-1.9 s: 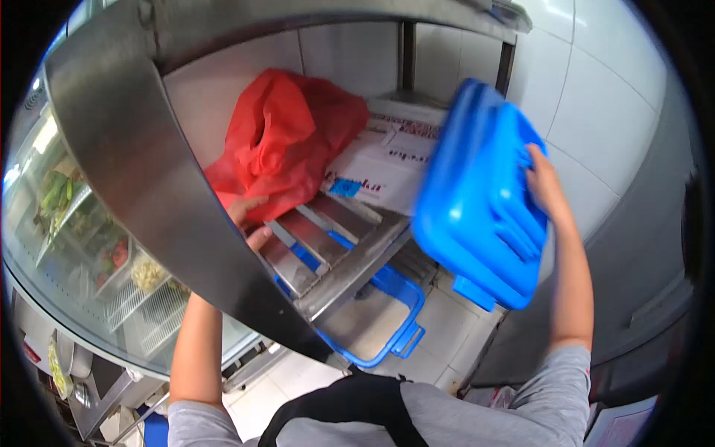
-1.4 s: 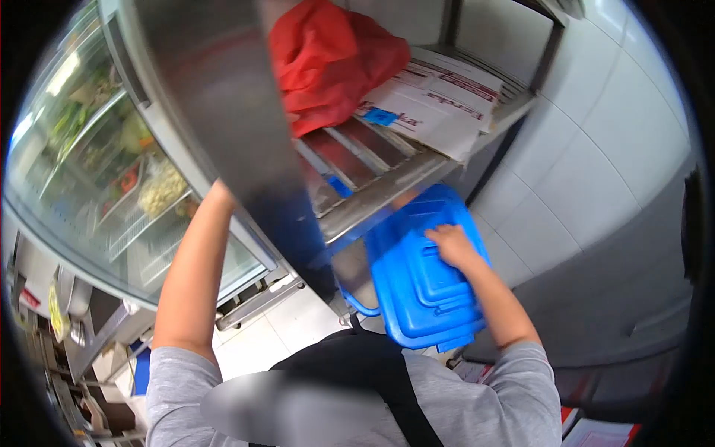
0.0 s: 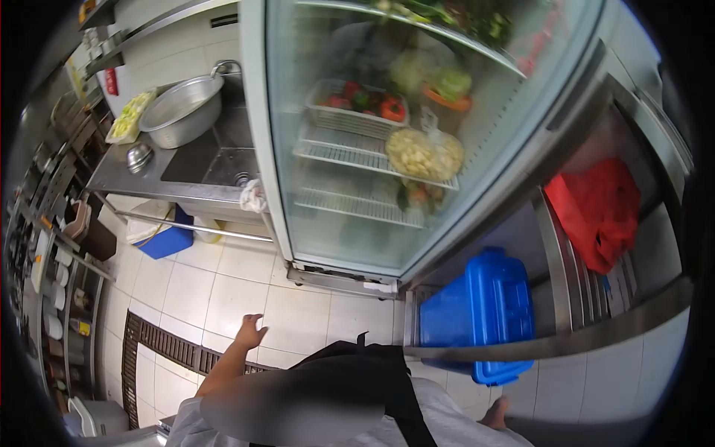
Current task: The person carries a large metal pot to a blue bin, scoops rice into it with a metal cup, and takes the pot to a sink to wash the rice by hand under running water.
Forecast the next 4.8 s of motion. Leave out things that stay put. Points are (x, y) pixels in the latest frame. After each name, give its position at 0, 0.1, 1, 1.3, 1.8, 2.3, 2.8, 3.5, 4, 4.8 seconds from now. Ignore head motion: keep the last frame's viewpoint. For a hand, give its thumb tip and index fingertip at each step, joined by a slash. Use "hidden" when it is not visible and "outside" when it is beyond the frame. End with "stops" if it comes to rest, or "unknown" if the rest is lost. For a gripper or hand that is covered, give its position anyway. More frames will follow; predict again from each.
left hand: (267, 327)/(261, 313) (276, 317)/(271, 302) (204, 372)/(199, 374) (160, 328)/(159, 329) (122, 197)/(122, 193) (125, 144)/(128, 134) (144, 132)/(147, 128) (154, 129)/(158, 125) (151, 131)/(153, 131) (152, 131)/(154, 131)
right hand: (506, 390)/(500, 391) (487, 383)/(483, 386) (256, 270)/(259, 275) (192, 242)/(194, 245) (174, 112)/(192, 110) (200, 104)/(216, 94) (198, 105)/(205, 97) (201, 114)/(209, 106) (204, 126)/(210, 118) (192, 126)/(196, 122)

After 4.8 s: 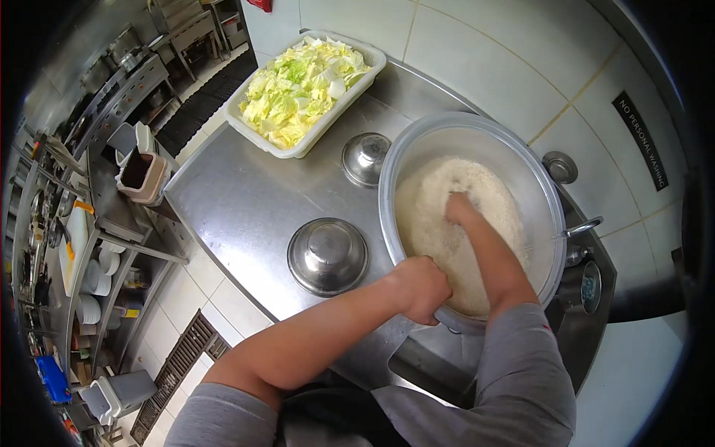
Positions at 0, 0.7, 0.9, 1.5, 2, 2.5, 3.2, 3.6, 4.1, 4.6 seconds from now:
left hand: (432, 315)/(429, 298) (429, 316)/(429, 297) (430, 317)/(430, 299) (430, 317)/(430, 298) (431, 316)/(432, 296) (430, 316)/(434, 295) (431, 317)/(432, 297) (432, 316)/(432, 296) (433, 316)/(444, 290) (433, 317)/(440, 290)
right hand: (448, 219)/(455, 210) (492, 220)/(507, 212) (500, 242)/(502, 250) (514, 243)/(517, 240) (468, 229)/(471, 212) (457, 212)/(463, 194) (483, 210)/(496, 208) (477, 264)/(475, 278) (443, 290)/(440, 279) (428, 243)/(424, 230)

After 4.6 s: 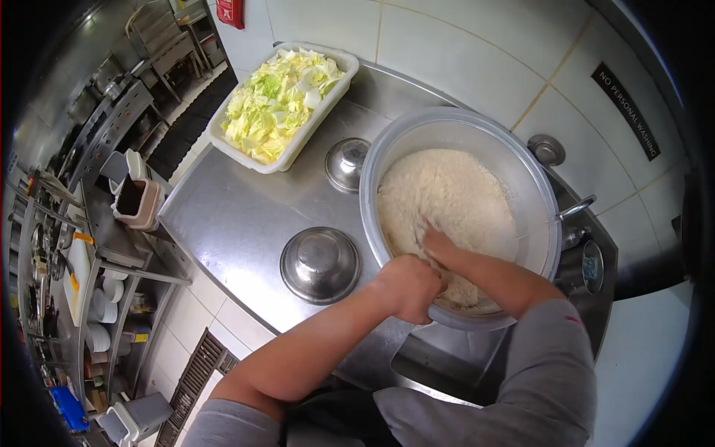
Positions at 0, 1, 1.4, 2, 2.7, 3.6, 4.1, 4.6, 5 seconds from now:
left hand: (425, 316)/(430, 289) (426, 314)/(428, 289) (426, 315)/(449, 277) (420, 317)/(424, 292) (419, 312)/(415, 298) (415, 311)/(415, 301) (416, 312)/(418, 297) (418, 312)/(428, 291) (419, 311)/(428, 290)
right hand: (419, 241)/(414, 229) (476, 205)/(491, 197) (468, 283)/(458, 283) (450, 212)/(444, 204) (452, 214)/(457, 213) (424, 220)/(433, 217) (489, 242)/(496, 244) (405, 229)/(407, 219) (464, 183)/(471, 181)

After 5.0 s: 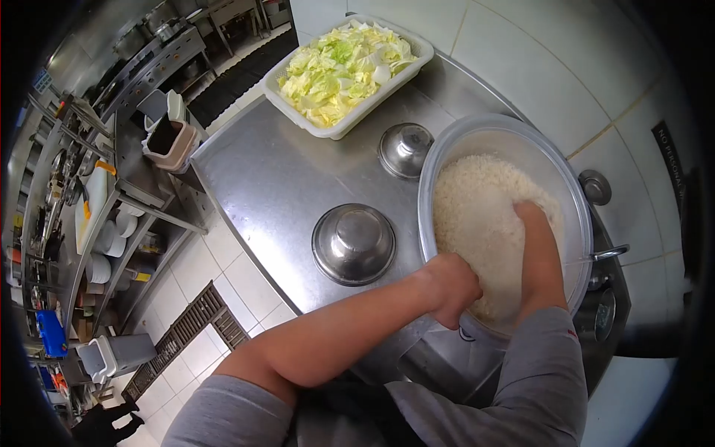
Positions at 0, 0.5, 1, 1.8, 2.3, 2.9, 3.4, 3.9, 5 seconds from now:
left hand: (450, 315)/(463, 296) (448, 314)/(455, 302) (447, 317)/(449, 304) (447, 315)/(452, 306) (446, 314)/(453, 307) (451, 317)/(465, 303) (453, 318)/(468, 303) (459, 314)/(476, 295) (450, 317)/(450, 304)
right hand: (509, 198)/(515, 198) (463, 291)/(463, 286) (483, 226)/(485, 217) (463, 276)/(468, 258) (477, 270)/(478, 260) (460, 244)/(463, 239) (523, 211)/(531, 214) (462, 297)/(462, 298) (460, 277)/(464, 271)

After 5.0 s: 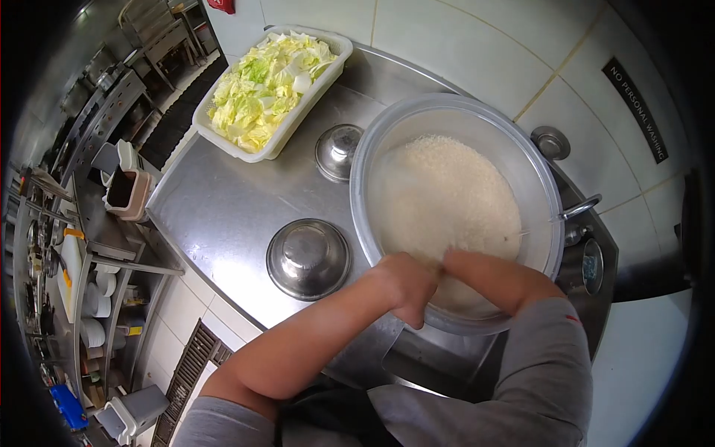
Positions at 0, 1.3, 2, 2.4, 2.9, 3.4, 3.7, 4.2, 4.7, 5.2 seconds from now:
left hand: (411, 316)/(410, 302) (409, 316)/(408, 301) (411, 315)/(408, 301) (409, 313)/(408, 300) (409, 314)/(416, 300) (408, 315)/(419, 301) (408, 314)/(412, 301) (410, 316)/(414, 300) (412, 317)/(417, 295) (415, 316)/(422, 294)
right hand: (429, 264)/(432, 257) (424, 235)/(430, 227) (488, 278)/(486, 274) (410, 219)/(416, 213) (451, 254)/(450, 245) (455, 236)/(460, 224) (421, 221)/(430, 215) (487, 218)/(498, 217) (410, 269)/(409, 261) (467, 174)/(475, 178)

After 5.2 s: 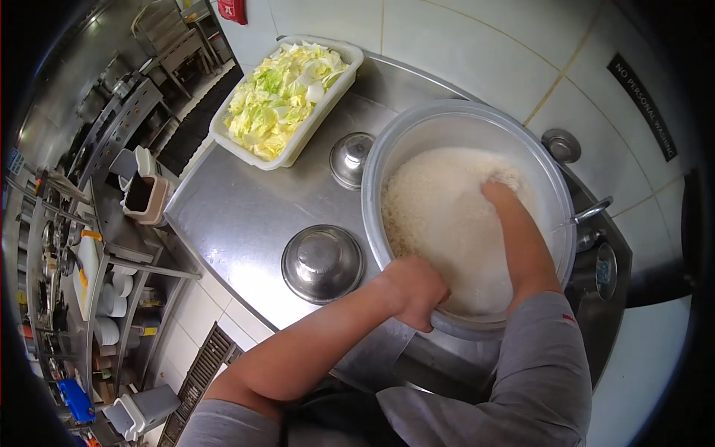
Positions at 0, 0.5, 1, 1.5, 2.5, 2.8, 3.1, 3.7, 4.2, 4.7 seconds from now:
right hand: (480, 179)/(487, 183) (452, 287)/(450, 279) (462, 190)/(469, 187) (432, 246)/(433, 239) (417, 261)/(414, 252) (437, 205)/(437, 196) (478, 222)/(479, 213) (434, 198)/(438, 189) (498, 255)/(497, 257) (411, 209)/(418, 210)

